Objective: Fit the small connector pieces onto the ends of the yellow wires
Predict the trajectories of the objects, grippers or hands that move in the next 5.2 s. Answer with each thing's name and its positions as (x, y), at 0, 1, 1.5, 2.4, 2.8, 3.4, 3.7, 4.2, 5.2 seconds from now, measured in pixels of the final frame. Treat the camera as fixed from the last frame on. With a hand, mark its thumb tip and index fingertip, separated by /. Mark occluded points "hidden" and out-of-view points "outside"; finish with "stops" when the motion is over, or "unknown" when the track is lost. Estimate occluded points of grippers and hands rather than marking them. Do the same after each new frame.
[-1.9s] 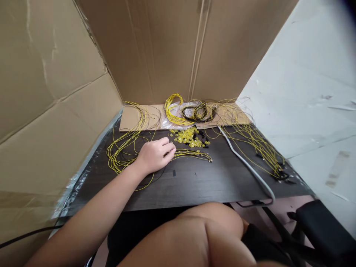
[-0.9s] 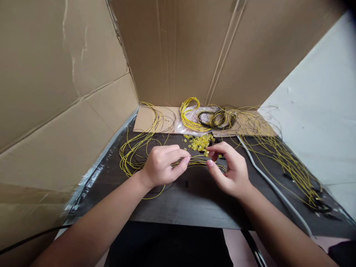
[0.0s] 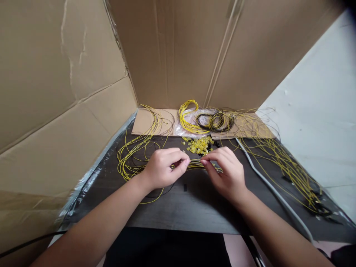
small yellow connector piece: hidden hidden hidden hidden hidden hidden hidden (202, 154) (197, 148)
left hand: (187, 162)/(189, 164) (189, 166)/(193, 160) (192, 165)/(192, 167) (193, 166)/(194, 166) stops
right hand: (203, 162)/(203, 162) (201, 162)/(200, 162) (199, 164)/(199, 161) (202, 165)/(199, 163) (201, 168)/(201, 169) (201, 168)/(202, 170) (203, 166)/(204, 169) (204, 154)/(203, 156) (198, 148)/(197, 152)

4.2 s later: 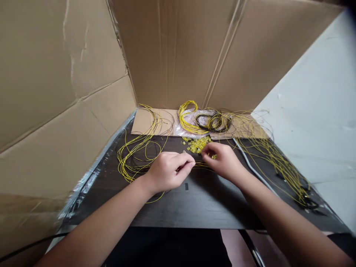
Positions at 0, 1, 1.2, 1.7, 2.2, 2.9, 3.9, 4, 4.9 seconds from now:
small yellow connector piece: (202, 154) (199, 147) (200, 158) (200, 162) (201, 164) (200, 167) (198, 165) (197, 163) (194, 163)
left hand: (192, 165)/(193, 166) (194, 167)/(193, 167) (192, 162)/(192, 164) (196, 166)/(197, 167) (196, 169)/(198, 169) (199, 170)/(199, 175) (197, 164)/(196, 168) (196, 164)/(195, 169) (193, 166)/(190, 171)
right hand: (204, 153)/(203, 155) (200, 148)/(198, 152) (204, 164)/(200, 160) (201, 169)/(200, 159) (203, 169)/(203, 169) (203, 167)/(201, 165) (202, 174)/(198, 161) (203, 172)/(200, 157) (200, 169)/(196, 161)

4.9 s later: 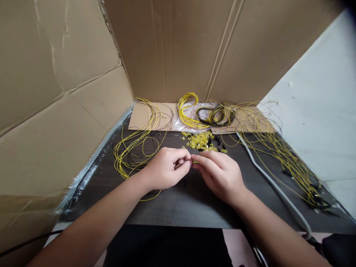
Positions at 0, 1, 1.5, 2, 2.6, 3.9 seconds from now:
right hand: (198, 166)/(194, 158) (197, 165)/(195, 163) (199, 162)/(201, 168) (199, 167)/(195, 161) (202, 168)/(200, 166) (197, 169)/(197, 163)

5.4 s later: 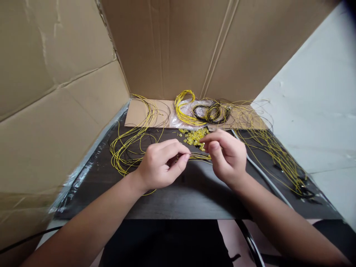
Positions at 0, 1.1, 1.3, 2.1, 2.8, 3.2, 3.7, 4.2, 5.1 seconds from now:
small yellow connector piece: (207, 145) (195, 156) (194, 157) (194, 159) (193, 155) stops
left hand: (186, 157)/(189, 158) (188, 160)/(190, 160) (189, 161)/(189, 161) (189, 155)/(189, 157) (192, 155)/(191, 160) stops
right hand: (207, 146)/(202, 147) (197, 159)/(197, 161) (196, 159)/(198, 162) (195, 163)/(196, 165) (195, 158)/(196, 156) stops

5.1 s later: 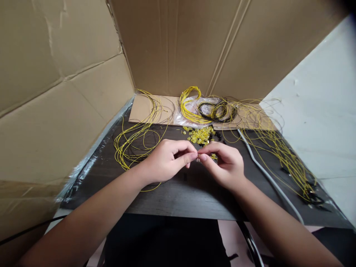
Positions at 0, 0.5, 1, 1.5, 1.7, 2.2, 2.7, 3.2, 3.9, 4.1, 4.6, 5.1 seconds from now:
left hand: (198, 156)/(196, 161) (198, 157)/(197, 163) (201, 159)/(198, 164) (197, 159)/(195, 163) (197, 158)/(193, 163) (196, 158)/(193, 163) (197, 157)/(195, 162) (197, 156)/(195, 160) (196, 149)/(196, 162) (200, 159)/(195, 163) (197, 158)/(195, 162) (196, 159)/(195, 163)
right hand: (200, 158)/(200, 155) (200, 158)/(200, 158) (199, 160)/(200, 160) (199, 160)/(200, 161) (200, 161)/(198, 157) (201, 160)/(197, 158) (200, 160)/(199, 158) (201, 158)/(200, 156) (199, 159)/(199, 161) (199, 159)/(199, 162) (199, 159)/(199, 159) (199, 158)/(197, 150)

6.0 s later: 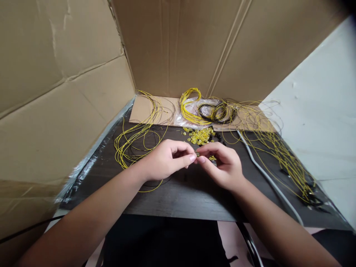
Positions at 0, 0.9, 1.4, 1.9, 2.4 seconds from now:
left hand: (198, 158)/(194, 164) (200, 159)/(196, 165) (196, 161)/(193, 166) (193, 159)/(190, 164) (190, 159)/(194, 156)
right hand: (199, 160)/(198, 153) (199, 161)/(200, 164) (199, 161)/(199, 164) (200, 160)/(197, 158) (199, 160)/(198, 160)

